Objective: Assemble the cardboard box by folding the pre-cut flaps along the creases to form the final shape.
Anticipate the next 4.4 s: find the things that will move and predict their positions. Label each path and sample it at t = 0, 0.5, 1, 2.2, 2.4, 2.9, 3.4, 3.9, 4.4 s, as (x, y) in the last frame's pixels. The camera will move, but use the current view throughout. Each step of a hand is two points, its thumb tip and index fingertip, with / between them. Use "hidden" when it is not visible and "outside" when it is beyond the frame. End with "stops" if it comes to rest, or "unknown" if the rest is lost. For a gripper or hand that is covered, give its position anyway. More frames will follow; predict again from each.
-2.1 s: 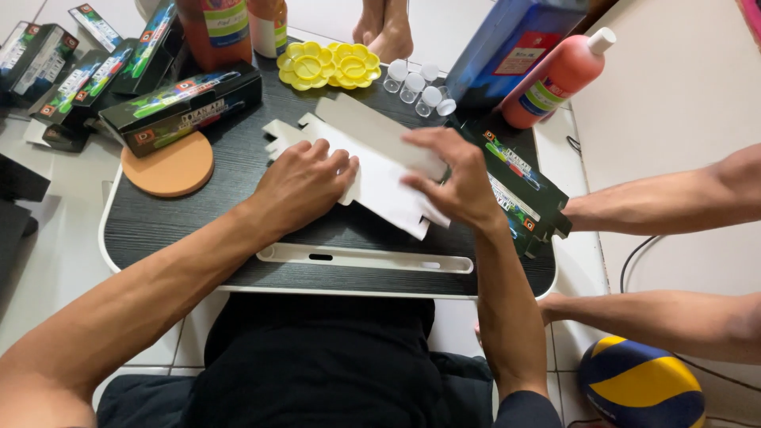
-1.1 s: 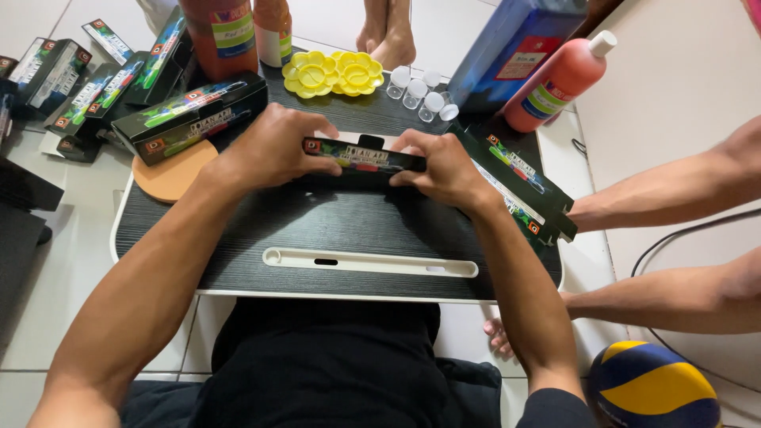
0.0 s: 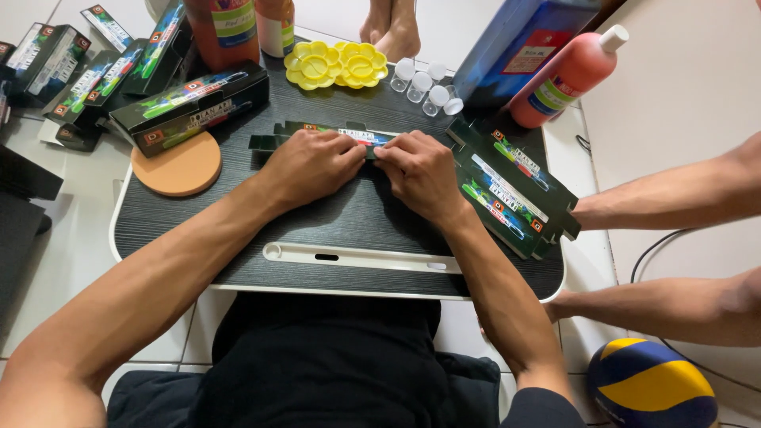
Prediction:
black and white cardboard box blank: (360, 143) (368, 140) (368, 141) (376, 120) (377, 117) (372, 129) (370, 146) stops
left hand: (359, 157)/(353, 157) (356, 141)/(347, 151) (338, 133)/(341, 147) (359, 157)/(341, 126) (357, 156)/(349, 93) (363, 172)/(357, 89) (350, 180)/(376, 104) (349, 167)/(340, 168) (344, 160)/(349, 134)
right hand: (374, 156)/(376, 158) (384, 144)/(387, 151) (389, 143)/(392, 148) (420, 126)/(411, 133) (408, 132)/(401, 137) (400, 143)/(396, 143) (392, 168)/(390, 117) (389, 163)/(391, 167) (380, 153)/(385, 143)

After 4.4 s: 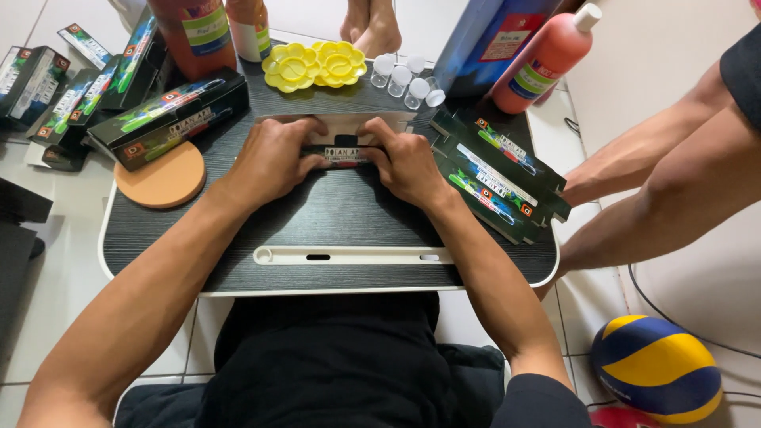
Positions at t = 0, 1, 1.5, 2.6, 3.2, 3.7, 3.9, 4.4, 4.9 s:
black and white cardboard box blank: (342, 144) (336, 134) (339, 127) (340, 117) (338, 121) (365, 104) (361, 105) (350, 104) (343, 102)
left hand: (323, 159)/(326, 132) (336, 146)/(327, 155) (327, 139)/(318, 143) (317, 130)/(310, 138) (301, 132)/(306, 141) (327, 139)/(342, 122) (362, 166)/(346, 121) (360, 138)/(345, 102) (355, 146)/(352, 144)
right hand: (358, 149)/(361, 138) (355, 146)/(356, 148) (364, 137)/(366, 141) (392, 125)/(379, 126) (407, 122)/(390, 120) (425, 100)/(432, 100) (410, 112)/(404, 117) (389, 125)/(384, 123) (379, 126)/(370, 127)

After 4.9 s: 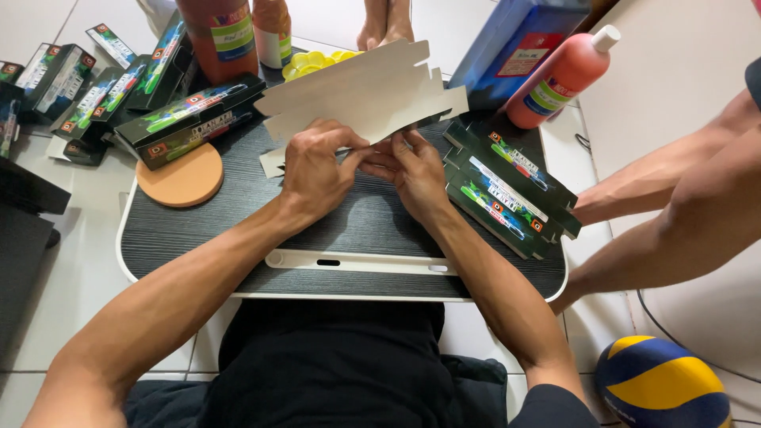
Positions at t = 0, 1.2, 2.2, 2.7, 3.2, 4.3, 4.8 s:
black and white cardboard box blank: (360, 107) (376, 144) (389, 143) (393, 141) (394, 139) (388, 136) (368, 164)
left hand: (370, 150)/(367, 148) (327, 118)/(328, 92) (384, 131)/(377, 128) (383, 139)/(373, 133) (367, 151)/(368, 135) (379, 140)/(389, 113) (367, 120)/(361, 142)
right hand: (394, 132)/(384, 133) (405, 134)/(400, 131) (391, 118)/(402, 112) (386, 121)/(408, 116) (408, 118)/(421, 118) (396, 122)/(403, 116) (379, 134)/(377, 130)

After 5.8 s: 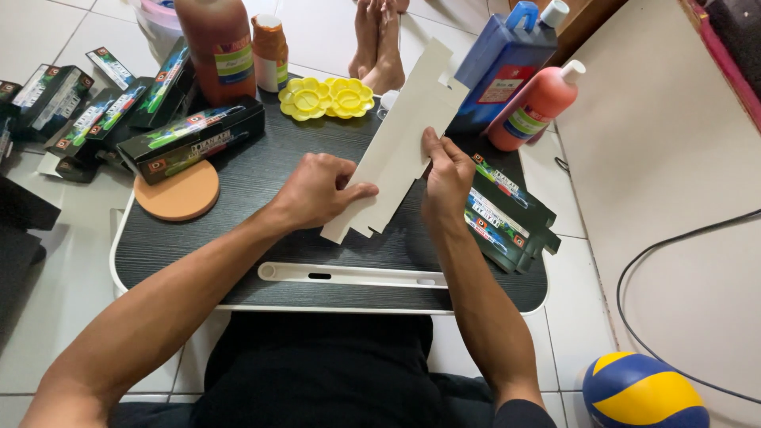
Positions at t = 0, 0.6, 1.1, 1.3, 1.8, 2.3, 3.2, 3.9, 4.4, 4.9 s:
black and white cardboard box blank: (396, 145) (378, 145) (380, 164) (379, 168) (382, 177) (381, 196) (396, 162) (373, 165) (368, 174) (379, 160)
left hand: (373, 186)/(347, 196) (367, 155)/(366, 125) (373, 174)/(371, 131) (375, 181)/(372, 153) (388, 173)/(376, 177) (384, 184)/(374, 187) (369, 159)/(358, 103) (356, 170)/(351, 148) (382, 156)/(353, 137) (378, 169)/(352, 120)
right hand: (424, 125)/(415, 139) (410, 140)/(388, 134) (368, 161)/(386, 135) (385, 145)/(390, 144) (393, 141)/(396, 141) (400, 145)/(425, 122) (405, 154)/(398, 156) (372, 147)/(361, 158) (359, 177)/(364, 166) (369, 162)/(387, 164)

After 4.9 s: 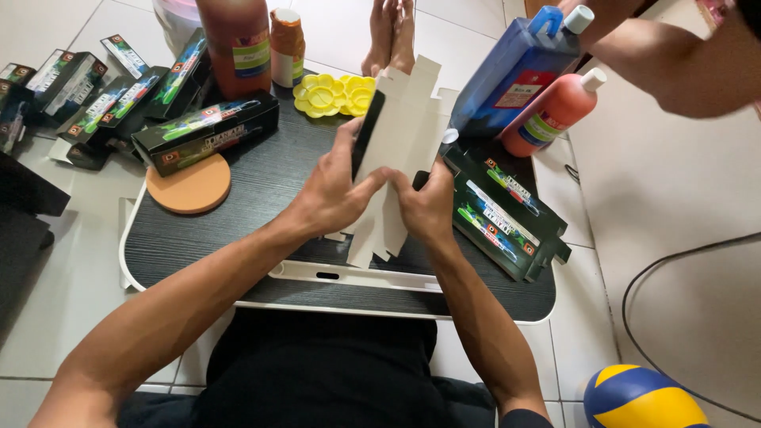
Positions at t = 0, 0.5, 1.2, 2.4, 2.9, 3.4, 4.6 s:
black and white cardboard box blank: (395, 160) (383, 170) (377, 187) (376, 200) (372, 215) (369, 217) (367, 244)
left hand: (394, 170)/(370, 118) (414, 164)/(375, 114) (341, 119)/(338, 105) (356, 137)/(355, 127) (351, 149)/(344, 130) (358, 150)/(354, 130) (368, 179)/(364, 180)
right hand: (385, 161)/(403, 165) (412, 149)/(369, 151) (404, 168)/(404, 145) (394, 173)/(396, 154) (384, 187)/(383, 165) (382, 181)/(381, 171) (388, 158)/(385, 163)

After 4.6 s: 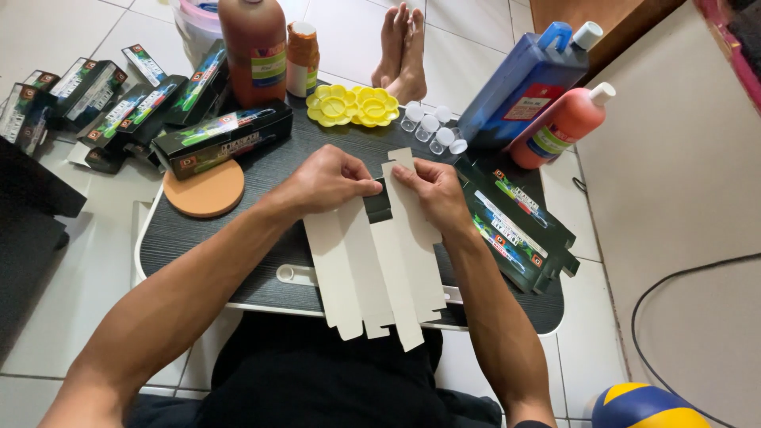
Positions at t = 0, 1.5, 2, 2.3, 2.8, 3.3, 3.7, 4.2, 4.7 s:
black and white cardboard box blank: (375, 252) (378, 258) (359, 244) (365, 243) (354, 244) (352, 245) (356, 235) (369, 234) (376, 212)
left hand: (377, 189)/(373, 190) (370, 167)/(371, 158) (372, 167)/(370, 141) (373, 170)/(371, 139) (378, 166)/(381, 149) (375, 168)/(380, 154) (372, 161)/(375, 149) (379, 164)/(379, 147) (375, 164)/(357, 127)
right hand: (396, 169)/(394, 174) (398, 183)/(394, 184) (399, 178)/(401, 161) (411, 180)/(402, 166) (408, 176)/(399, 173) (402, 180)/(400, 174) (402, 172)/(400, 161) (423, 161)/(419, 165) (424, 151)/(431, 156)

